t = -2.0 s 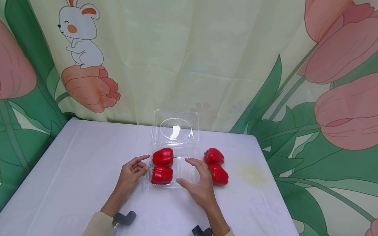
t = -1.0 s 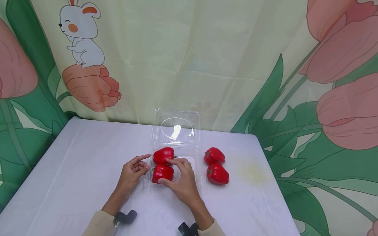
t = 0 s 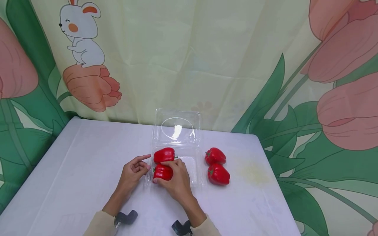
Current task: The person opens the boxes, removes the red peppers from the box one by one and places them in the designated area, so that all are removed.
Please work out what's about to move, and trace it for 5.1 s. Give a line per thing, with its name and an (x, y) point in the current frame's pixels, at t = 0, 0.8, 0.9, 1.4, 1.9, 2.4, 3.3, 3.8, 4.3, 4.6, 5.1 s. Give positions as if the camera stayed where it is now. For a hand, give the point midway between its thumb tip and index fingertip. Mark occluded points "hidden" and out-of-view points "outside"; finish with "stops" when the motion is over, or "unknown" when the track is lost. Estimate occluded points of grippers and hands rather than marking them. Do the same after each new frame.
red bell pepper: (164, 172) (164, 173) (164, 173) (164, 173) (165, 172) (167, 171) (174, 164) (181, 160) (188, 157) (192, 155) (200, 152)
right hand: (160, 172) (161, 172) (161, 172) (161, 172) (161, 171) (163, 170) (171, 163) (177, 160) (185, 155) (191, 153) (201, 150)

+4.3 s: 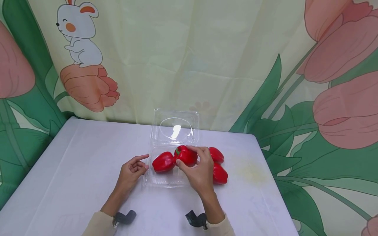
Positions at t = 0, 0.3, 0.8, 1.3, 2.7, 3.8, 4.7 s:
red bell pepper: (186, 156) (190, 155) (198, 151) (206, 150) (229, 149) (237, 152) (237, 156)
right hand: (184, 155) (189, 152) (199, 150) (208, 147) (231, 146) (240, 149) (240, 154)

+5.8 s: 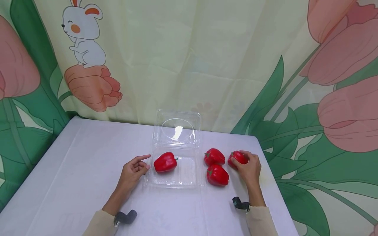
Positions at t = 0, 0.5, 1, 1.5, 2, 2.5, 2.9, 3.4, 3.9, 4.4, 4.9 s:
right hand: (240, 157) (240, 156) (237, 151) (232, 150) (224, 151) (215, 152) (204, 154) (191, 155) (180, 157) (172, 159) (166, 160)

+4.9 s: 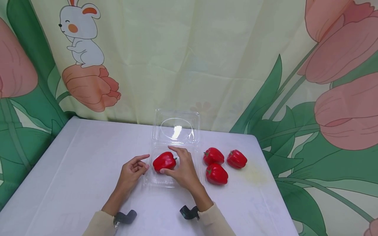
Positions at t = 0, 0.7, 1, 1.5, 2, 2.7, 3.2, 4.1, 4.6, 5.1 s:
red bell pepper: (164, 162) (164, 162) (165, 161) (170, 158) (173, 158) (187, 156) (202, 157) (227, 161) (239, 163) (246, 171)
right hand: (166, 159) (163, 162) (164, 161) (169, 158) (173, 158) (187, 156) (203, 156) (229, 158) (242, 161) (250, 169)

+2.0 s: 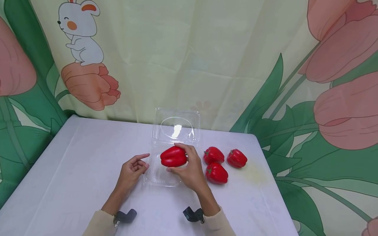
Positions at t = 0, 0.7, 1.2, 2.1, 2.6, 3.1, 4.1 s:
red bell pepper: (174, 157) (187, 155) (202, 156) (227, 160) (239, 162) (246, 171) (245, 177)
right hand: (173, 157) (187, 155) (204, 156) (230, 158) (242, 160) (250, 168) (247, 175)

